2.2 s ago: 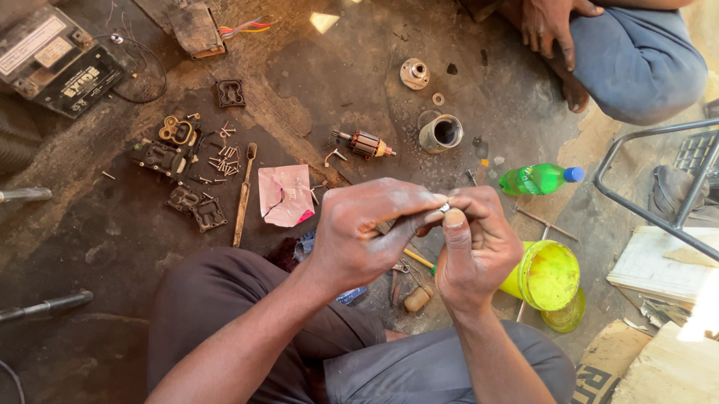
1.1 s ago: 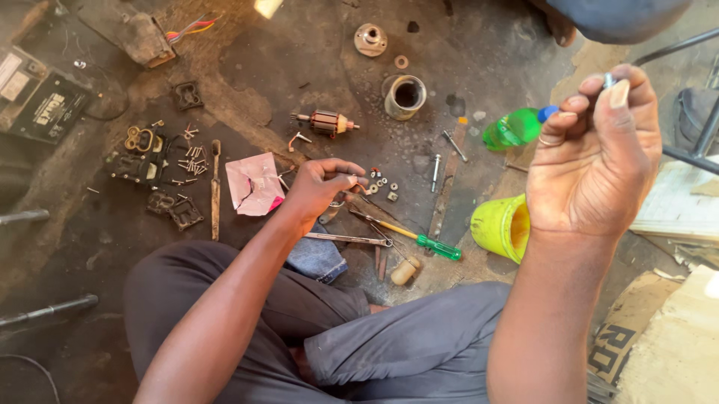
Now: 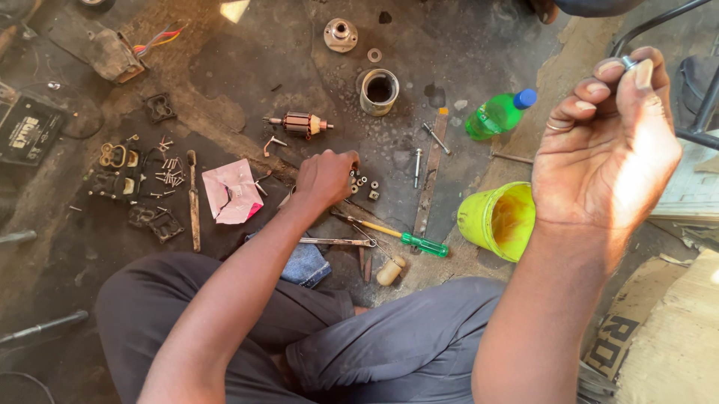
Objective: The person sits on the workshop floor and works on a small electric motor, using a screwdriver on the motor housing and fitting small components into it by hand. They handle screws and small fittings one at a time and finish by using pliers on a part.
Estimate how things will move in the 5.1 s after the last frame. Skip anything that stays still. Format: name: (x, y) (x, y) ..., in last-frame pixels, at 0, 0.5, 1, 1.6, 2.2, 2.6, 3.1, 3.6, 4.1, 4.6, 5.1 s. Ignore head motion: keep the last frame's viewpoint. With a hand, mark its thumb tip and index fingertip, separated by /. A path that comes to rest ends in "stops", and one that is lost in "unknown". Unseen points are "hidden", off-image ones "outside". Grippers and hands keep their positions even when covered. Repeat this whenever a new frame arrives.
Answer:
small silver bolt: (628, 63) (562, 68) (375, 138) (353, 140) (366, 134) (361, 166) hidden hidden hidden hidden hidden
carbon brush with copper lead: hidden hidden hidden hidden hidden hidden hidden (266, 205) (249, 195) (331, 143) (314, 142)
small brown washer: (355, 173) (366, 162) (352, 177) (340, 148) (359, 132) hidden hidden hidden hidden hidden hidden
left hand: (343, 179)/(356, 164) (364, 163)/(364, 160) (349, 176)/(353, 172) (333, 153)/(342, 151) (312, 138)/(325, 140) (325, 143)/(333, 147) (278, 122)/(309, 129) (195, 133)/(246, 149) (189, 156)/(248, 148) (311, 150)/(323, 139) (309, 154)/(321, 146)
right hand: (639, 79)/(639, 82) (575, 76)/(577, 73) (389, 139)/(384, 126) (362, 154)/(361, 143) (374, 144)/(374, 135) (369, 167)/(369, 161) (398, 180)/(403, 176) (310, 212)/(309, 197) (300, 215)/(293, 200) (335, 171)/(337, 160) (332, 178)/(333, 165)

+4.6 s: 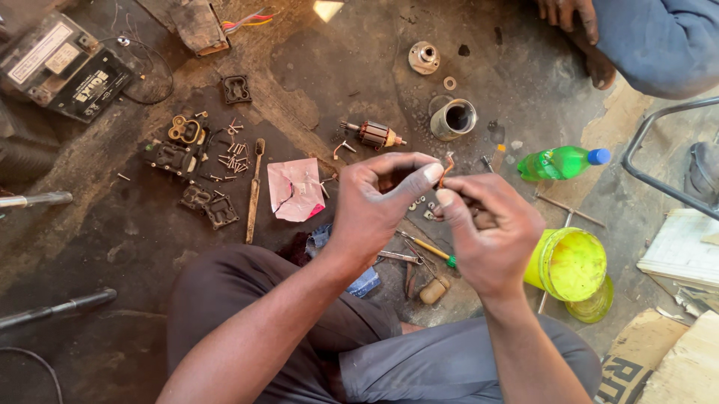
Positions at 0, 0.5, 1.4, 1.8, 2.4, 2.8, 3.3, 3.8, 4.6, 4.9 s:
small silver bolt: hidden hidden (450, 194) (455, 193) (459, 193) (466, 197) (471, 203) (484, 222) stops
carbon brush with copper lead: (447, 168) (430, 163) (445, 197) (451, 198) (453, 196) (460, 196) (473, 191) hidden hidden hidden
left hand: (431, 171)/(435, 162) (427, 175)/(431, 168) (442, 204)/(443, 206) (445, 210)/(449, 196) (448, 216)/(449, 198) (441, 222)/(453, 201) (447, 215)/(455, 198) (442, 250)/(466, 208) (444, 242)/(468, 202) (440, 244)/(467, 203)
right hand: (445, 194)/(447, 185) (442, 201)/(451, 190) (457, 201)/(464, 187) (462, 196)/(469, 187) (465, 193)/(473, 184) (469, 196)/(477, 183) (479, 199)/(485, 194) (489, 220)/(495, 219) (481, 222)/(484, 224) (481, 220)/(484, 221)

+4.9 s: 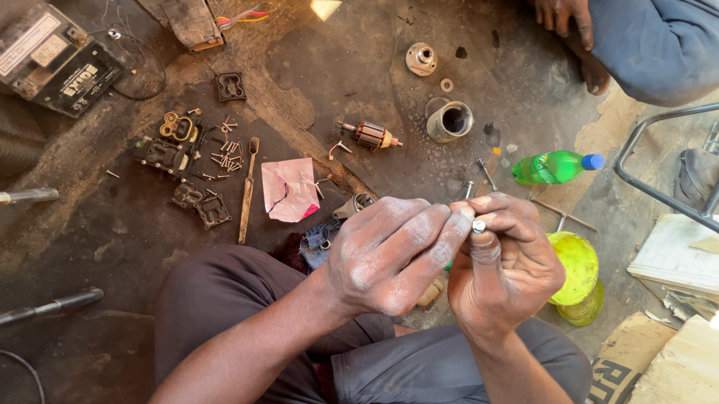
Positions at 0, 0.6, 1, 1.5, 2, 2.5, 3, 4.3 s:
small silver bolt: (479, 226) (475, 224) (475, 220) (454, 232) (445, 219) (409, 162) (502, 283) (496, 318)
carbon brush with copper lead: hidden hidden hidden (450, 222) (444, 211) (405, 168) hidden (494, 314)
left hand: (435, 249)/(463, 208) (443, 245)/(458, 210) (436, 239)/(463, 204) (441, 231)/(449, 225) (435, 221)/(441, 214) (395, 161)/(402, 160) (489, 286)/(491, 281) (476, 321)/(490, 309)
right hand: (477, 225)/(479, 226) (477, 223)/(484, 215) (479, 218)/(490, 208) (452, 235)/(468, 217) (451, 214)/(472, 199) (478, 167)/(471, 174) (496, 295)/(512, 286) (498, 322)/(513, 312)

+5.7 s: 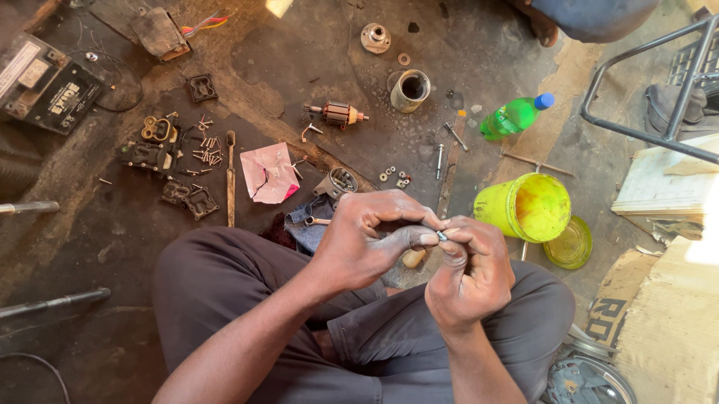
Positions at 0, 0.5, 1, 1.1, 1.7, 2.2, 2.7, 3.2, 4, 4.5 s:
small silver bolt: (442, 236) (444, 240) (446, 239) (446, 239) (445, 237) (444, 237) hidden hidden (476, 200) (508, 193)
left hand: (426, 237)/(435, 221) (419, 239)/(434, 227) (413, 242)/(432, 227) (414, 243)/(433, 228) (417, 244)/(433, 226) (416, 246)/(431, 226) (418, 251)/(437, 228) (424, 244)/(435, 221) (384, 178)/(392, 164) (369, 172)/(369, 143)
right hand: (450, 234)/(455, 232) (450, 238)/(455, 236) (451, 237)/(453, 236) (451, 238)/(453, 237) (449, 236)/(448, 234) (451, 233)/(447, 229) (450, 226)/(445, 226) (454, 227)/(451, 226) (488, 204)/(476, 199) (516, 198)/(512, 203)

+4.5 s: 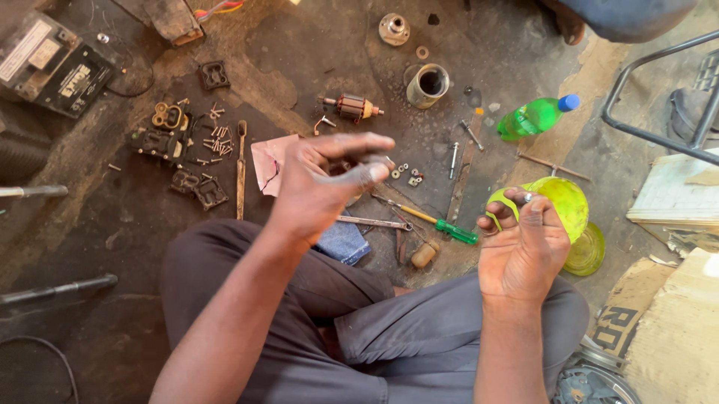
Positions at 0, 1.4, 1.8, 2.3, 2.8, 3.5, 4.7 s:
small silver bolt: (527, 198) (449, 231) (447, 231) (443, 224) (442, 226) (442, 222) (440, 238)
left hand: (386, 170)/(386, 140) (432, 234)/(444, 216) (433, 236)/(442, 221) (431, 227)/(436, 212) (425, 227)/(437, 212) (432, 226)/(438, 210) (423, 237)/(436, 228)
right hand: (535, 203)/(530, 207) (457, 236)/(459, 226) (455, 236)/(456, 227) (454, 225)/(441, 214) (453, 229)/(445, 216) (451, 227)/(446, 217) (447, 239)/(455, 228)

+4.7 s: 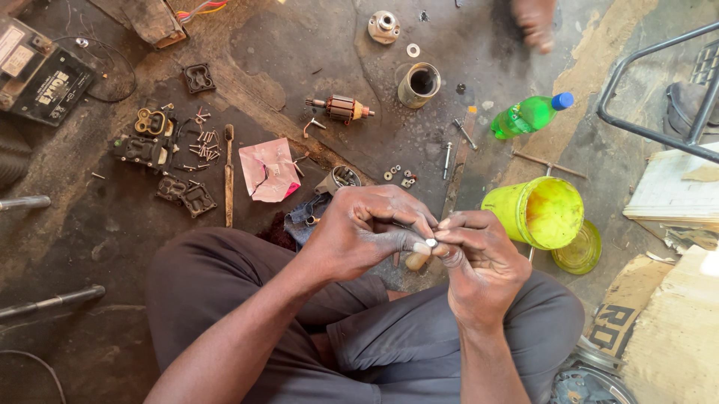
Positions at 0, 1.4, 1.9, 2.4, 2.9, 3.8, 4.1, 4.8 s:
small silver bolt: (431, 242) (438, 252) (438, 250) (435, 251) (414, 217) (369, 143) (385, 161) (394, 175)
carbon brush with copper lead: hidden hidden hidden hidden hidden (366, 146) (384, 164) (393, 179)
green-handled screwdriver with yellow shaft: hidden (431, 229) (431, 229) (431, 229) (431, 229) (475, 245) (441, 258) (449, 271)
left hand: (414, 242)/(427, 233) (416, 251)/(430, 240) (423, 252)/(436, 236) (423, 261)/(433, 248) (411, 218)/(415, 211) (360, 144)/(376, 141) (374, 165)/(388, 159) (385, 172)/(393, 168)
right hand: (440, 243)/(447, 231) (441, 255)/(447, 246) (442, 252)/(450, 246) (442, 248)/(452, 244) (450, 218)/(456, 208) (486, 242)/(489, 222) (471, 293)/(479, 259) (490, 301)/(500, 272)

